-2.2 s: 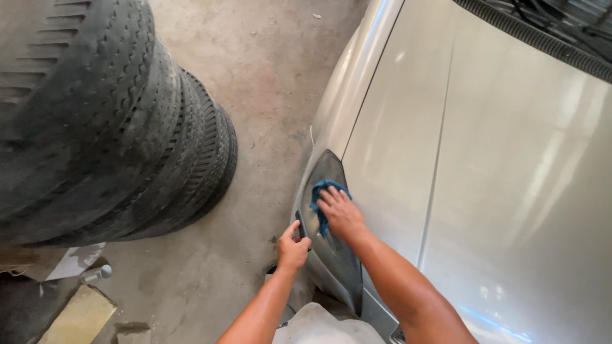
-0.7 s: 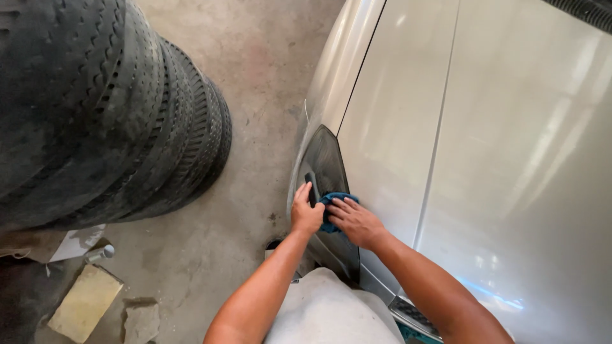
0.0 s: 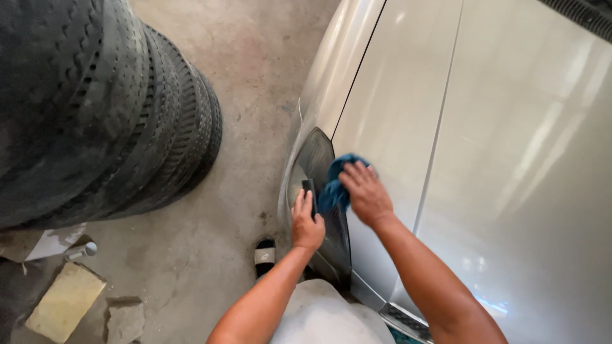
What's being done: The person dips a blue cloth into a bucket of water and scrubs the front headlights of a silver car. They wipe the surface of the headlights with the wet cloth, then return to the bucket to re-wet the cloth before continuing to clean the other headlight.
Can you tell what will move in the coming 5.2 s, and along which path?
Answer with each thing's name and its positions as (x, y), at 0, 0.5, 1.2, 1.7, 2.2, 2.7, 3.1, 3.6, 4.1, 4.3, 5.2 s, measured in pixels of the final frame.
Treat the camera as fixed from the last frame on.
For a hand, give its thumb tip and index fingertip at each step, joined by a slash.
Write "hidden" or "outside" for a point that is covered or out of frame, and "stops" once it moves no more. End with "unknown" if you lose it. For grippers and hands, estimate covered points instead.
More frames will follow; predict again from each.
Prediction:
blue cloth: (342, 179) (349, 165) (353, 168) (355, 169) (355, 168) (355, 171) (355, 173) (355, 168) (356, 168) (355, 172) (355, 174)
dark grey sanding block: (309, 196) (308, 176) hidden hidden hidden hidden (300, 188) (299, 172) (301, 167) (297, 174) (304, 165)
left hand: (317, 214)/(308, 190) (323, 194)/(313, 170) (347, 188)/(323, 165) (346, 186)/(321, 166) (345, 190)/(321, 167) (333, 174)/(308, 157) (320, 186)/(296, 172) (320, 176)/(295, 163) (320, 172)/(297, 158) (314, 178)/(293, 166) (329, 177)/(305, 156)
right hand: (353, 189)/(342, 174) (355, 184)/(348, 164) stops

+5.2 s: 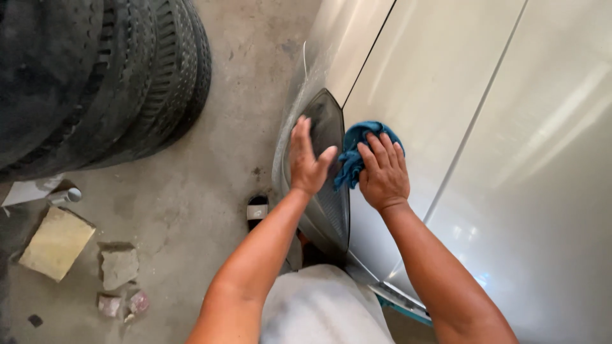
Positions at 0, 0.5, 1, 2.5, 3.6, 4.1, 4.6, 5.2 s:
blue cloth: (366, 146) (370, 141) (370, 142) (311, 199) (365, 149) (367, 150) (367, 147) (375, 145)
dark grey sanding block: (306, 130) hidden hidden (271, 206) (327, 182) (325, 188) (331, 194) (337, 195)
left hand: (335, 148)/(307, 118) (350, 169)/(322, 127) (351, 169)/(328, 135) (267, 211)/(264, 197) (342, 198)/(329, 171) (347, 213)/(327, 185) (348, 222)/(331, 192) (350, 224)/(338, 193)
right hand: (367, 161)/(361, 138) (368, 161)/(361, 140) (368, 161)/(361, 141) (320, 216)/(312, 203) (360, 167)/(358, 146) (360, 166)/(358, 145) (360, 166)/(357, 145) (368, 162)/(368, 141)

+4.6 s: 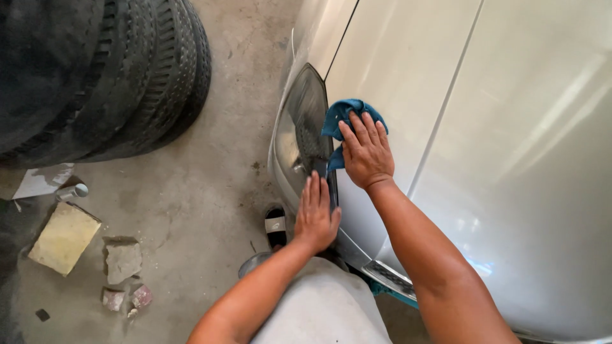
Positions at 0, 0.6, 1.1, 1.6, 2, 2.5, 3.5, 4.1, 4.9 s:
blue cloth: (351, 124) (358, 122) (358, 123) (359, 123) (358, 122) (356, 121) (314, 144) (331, 196) (372, 141)
dark grey sanding block: (319, 174) (325, 175) (319, 159) (321, 155) (317, 159) (286, 142) (248, 187) (277, 180) (301, 179)
left hand: (336, 201)/(318, 171) (338, 203)/(325, 172) (337, 185)/(321, 155) (339, 183)/(322, 153) (338, 181)/(313, 155) (297, 156)/(287, 139) (241, 196)/(244, 184) (276, 192)/(273, 178) (315, 187)/(296, 181)
right hand: (345, 144)/(341, 123) (352, 139)/(351, 118) (352, 139)/(351, 120) (352, 140)/(350, 121) (351, 141)/(349, 122) (343, 139)/(344, 117) (317, 170)/(306, 151) (348, 212)/(330, 199) (364, 159)/(363, 134)

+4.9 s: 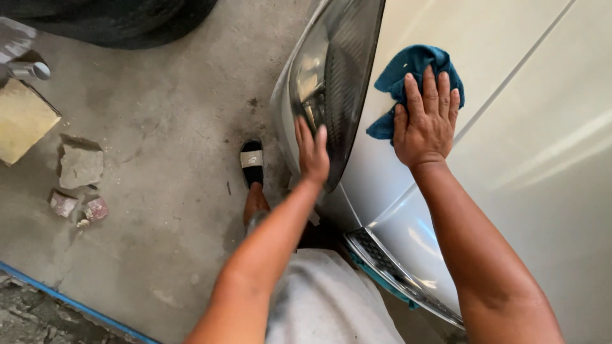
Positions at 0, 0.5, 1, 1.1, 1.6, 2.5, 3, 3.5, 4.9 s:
blue cloth: (416, 86) (412, 87) (413, 91) (414, 85) (414, 88) (412, 91) (414, 93) (412, 91) (382, 21)
dark grey sanding block: (308, 120) (315, 109) (331, 109) (328, 155) (343, 131) (358, 14) outside (341, 0) (295, 109)
left hand: (322, 132)/(301, 122) (353, 145)/(316, 121) (372, 149)/(338, 112) (364, 193)/(331, 158) (365, 178)/(343, 134) (378, 69)/(363, 25) (366, 47)/(351, 5) (356, 50)/(333, 8) (299, 111)/(292, 99)
right hand: (398, 106)/(407, 75) (396, 106)/(405, 75) (396, 106)/(407, 76) (397, 106)/(406, 75) (398, 106)/(407, 75) (397, 110)/(405, 83) (397, 112)/(404, 85) (397, 112)/(405, 85) (350, 54)/(362, 19)

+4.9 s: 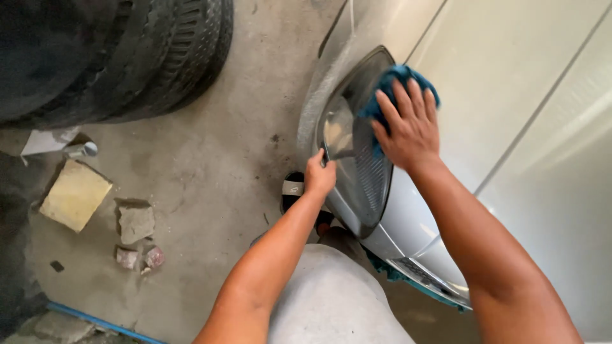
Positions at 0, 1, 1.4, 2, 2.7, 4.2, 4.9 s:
blue cloth: (399, 94) (364, 91) (362, 210) (435, 305) outside outside outside
dark grey sanding block: (324, 157) (282, 188) (294, 196) (408, 277) outside outside outside
left hand: (329, 160)/(319, 147) (282, 193)/(279, 181) (294, 201)/(291, 188) (403, 279)/(416, 269) outside outside outside
right hand: (374, 123)/(381, 94) (337, 144)/(339, 103) (362, 233)/(360, 222) (446, 306)/(446, 294) outside outside outside

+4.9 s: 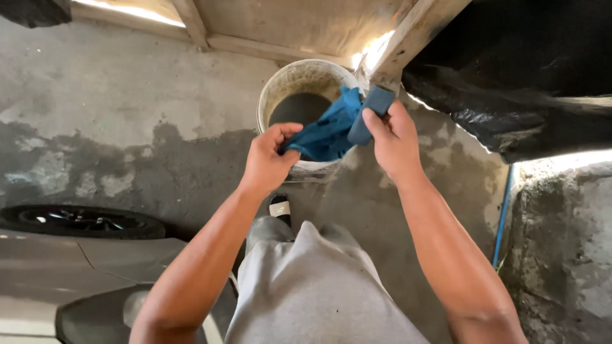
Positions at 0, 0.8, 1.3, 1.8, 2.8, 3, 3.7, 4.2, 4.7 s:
blue cloth: (327, 130) (316, 106) (311, 94) (318, 124) (325, 75) (319, 87) (326, 79) (309, 85) (225, 185)
dark grey sanding block: (371, 115) (329, 94) (288, 133) (290, 130) (330, 109) (327, 111) (314, 104) (310, 108) (226, 219)
left hand: (296, 154)/(299, 132) (328, 115)/(317, 104) (291, 138)/(286, 138) (294, 137)/(289, 136) (328, 96)/(322, 83) (322, 104)/(316, 95) (316, 111)/(308, 103) (314, 116)/(304, 110) (231, 226)/(222, 221)
right hand: (368, 116)/(369, 104) (325, 100)/(322, 96) (319, 95)/(307, 81) (311, 155)/(304, 145) (327, 61)/(324, 58) (322, 64)/(318, 75) (316, 67)/(315, 68) (294, 79)/(304, 82) (221, 187)/(207, 174)

